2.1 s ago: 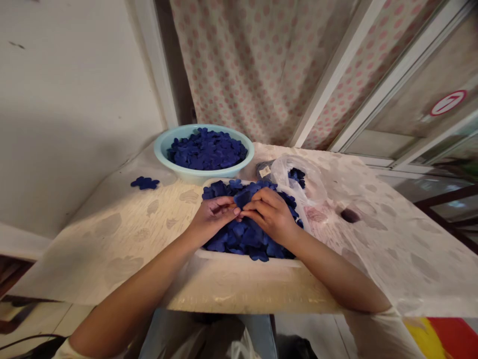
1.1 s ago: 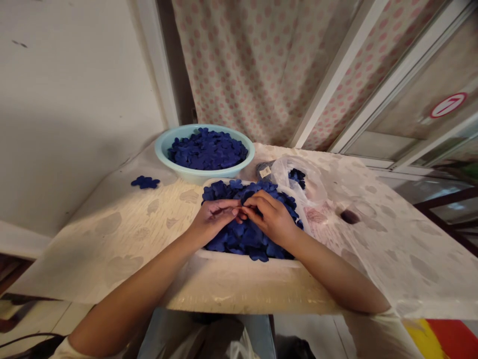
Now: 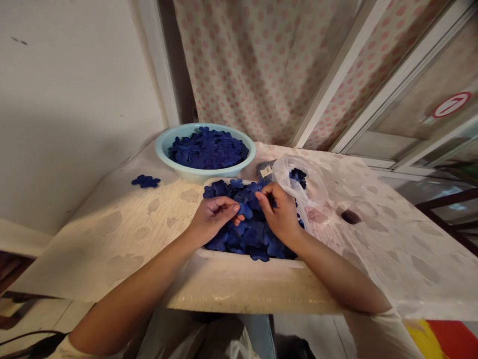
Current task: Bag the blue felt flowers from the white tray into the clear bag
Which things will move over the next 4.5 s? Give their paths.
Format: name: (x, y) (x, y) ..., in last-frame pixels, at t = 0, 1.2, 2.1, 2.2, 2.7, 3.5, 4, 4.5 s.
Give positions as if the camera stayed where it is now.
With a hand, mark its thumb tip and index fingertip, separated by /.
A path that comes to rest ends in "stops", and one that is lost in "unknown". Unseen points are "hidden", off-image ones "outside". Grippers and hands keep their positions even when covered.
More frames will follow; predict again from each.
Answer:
small stack of blue felt flowers: (246, 202) (245, 203) (243, 201) (244, 202) (249, 210) (279, 244) (251, 193) (256, 193)
left hand: (241, 207)/(241, 214) (244, 212)/(239, 211) (241, 209)/(240, 206) (244, 212)/(241, 209) (248, 222)/(249, 215) (280, 253)/(272, 256) (250, 197)/(252, 211) (258, 200)/(250, 209)
right hand: (257, 194)/(263, 202) (249, 210)/(249, 215) (251, 203)/(245, 201) (249, 206)/(246, 207) (250, 216)/(253, 223) (305, 237)/(314, 233) (261, 208)/(252, 197) (264, 208)/(264, 209)

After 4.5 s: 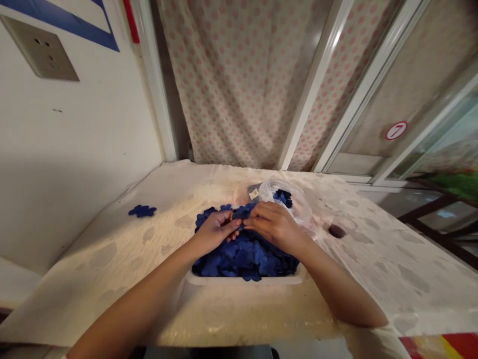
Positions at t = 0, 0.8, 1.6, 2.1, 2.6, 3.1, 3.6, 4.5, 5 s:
small stack of blue felt flowers: (241, 214) (234, 220) (235, 222) (235, 229) (239, 230) (234, 232) (237, 232) hidden hidden
left hand: (243, 220)/(238, 229) (236, 219)/(234, 229) (239, 225)/(231, 233) (237, 226)/(238, 232) (240, 232)/(240, 237) (240, 228)/(241, 233) (243, 236)/(239, 247) (257, 306)/(259, 281) (254, 298)/(251, 276)
right hand: (248, 227)/(249, 228) (250, 223)/(259, 223) (249, 220)/(253, 226) (253, 217)/(261, 221) (242, 232)/(248, 238) (256, 213)/(266, 220) (244, 231)/(250, 237) (332, 338)/(325, 337) outside

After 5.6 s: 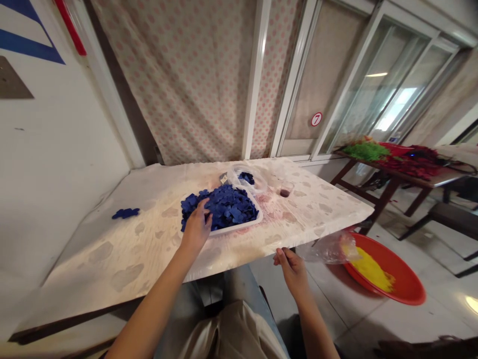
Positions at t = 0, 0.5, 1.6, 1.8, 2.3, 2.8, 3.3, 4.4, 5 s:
blue felt flower: hidden hidden (204, 231) (208, 232) (198, 234) (197, 224) (194, 224) (208, 220) (192, 265)
left hand: (210, 214)/(210, 200) (216, 218)/(207, 210) (201, 225)/(203, 231) (206, 225)/(204, 236) (195, 228)/(198, 234) (195, 217)/(195, 224) (191, 224)/(195, 221) (206, 218)/(209, 219) (194, 269)/(196, 255)
right hand: (278, 249)/(276, 264) (267, 243)/(266, 256) (229, 214)/(236, 219) (220, 219)/(224, 218) (237, 208)/(237, 211) (212, 228)/(213, 225) (229, 207)/(232, 214) (209, 226)/(208, 217) (227, 205)/(230, 214)

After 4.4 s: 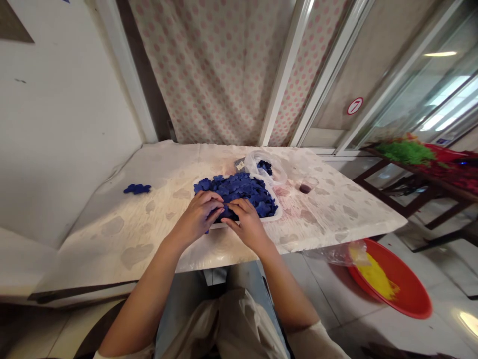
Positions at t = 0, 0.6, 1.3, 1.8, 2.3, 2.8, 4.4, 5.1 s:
blue felt flower: (223, 210) (202, 256) (196, 236) (213, 199) hidden hidden hidden hidden
left hand: (223, 210)/(225, 210) (204, 260)/(207, 245) (195, 235)/(197, 237) (220, 202)/(216, 192) (234, 221)/(234, 195) (227, 217)/(233, 186) (187, 227)/(181, 242) (187, 228)/(181, 243)
right hand: (224, 218)/(223, 207) (245, 197)/(247, 207) (270, 180)/(270, 194) (270, 185)/(268, 184) (238, 211)/(242, 188) (249, 192)/(246, 185) unknown

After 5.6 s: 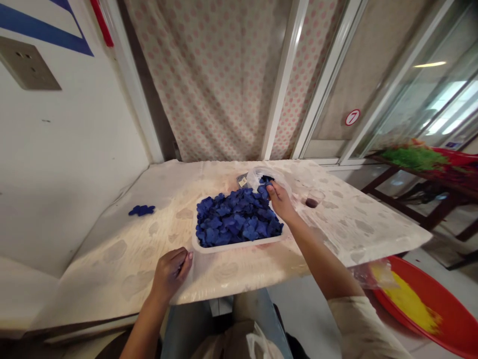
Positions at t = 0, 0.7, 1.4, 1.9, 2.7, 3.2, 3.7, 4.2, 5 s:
bunch of blue felt flowers: (264, 191) (218, 236) (218, 239) (221, 242) (226, 246) (219, 242) (230, 245) (232, 250) (294, 340)
left hand: (190, 255)/(185, 270) (229, 239)/(222, 233) (227, 237)/(224, 226) (227, 235)/(227, 234) (227, 238)/(221, 251) (219, 236)/(215, 248) (232, 238)/(233, 231) (234, 243)/(235, 248) (281, 320)/(282, 335)
right hand: (268, 185)/(269, 194) (231, 225)/(236, 240) (227, 230)/(220, 230) (229, 229)/(229, 227) (237, 227)/(236, 234) (247, 218)/(246, 220) (239, 231)/(236, 233) (241, 237)/(237, 238) (289, 314)/(287, 312)

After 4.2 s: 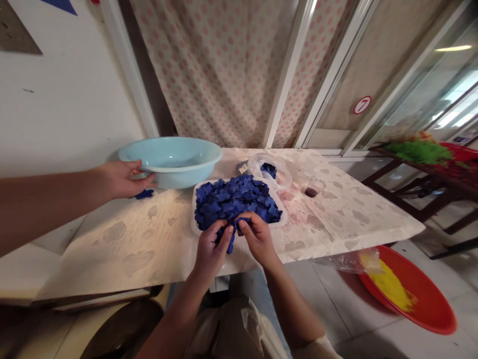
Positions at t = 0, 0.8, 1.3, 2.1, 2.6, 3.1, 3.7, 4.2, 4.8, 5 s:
bunch of blue felt flowers: (232, 231) (275, 296) (278, 300) (218, 181) (243, 177) (228, 191) (227, 192) stops
left hand: (232, 227)/(234, 232) (276, 298)/(276, 311) (278, 287)/(278, 300) (215, 173)/(219, 183) (242, 171)/(240, 181) (226, 188)/(226, 197) (227, 187)/(226, 195) (225, 187)/(227, 190) (226, 187)/(225, 190) (225, 186)/(227, 197)
right hand: (240, 222)/(236, 222) (284, 293)/(282, 292) (286, 286)/(279, 293) (242, 173)/(243, 180) (241, 183)/(242, 183) (227, 190)/(231, 187) (233, 183)/(234, 192) (242, 181)/(237, 181) (231, 187)/(232, 192) (229, 191)/(229, 192)

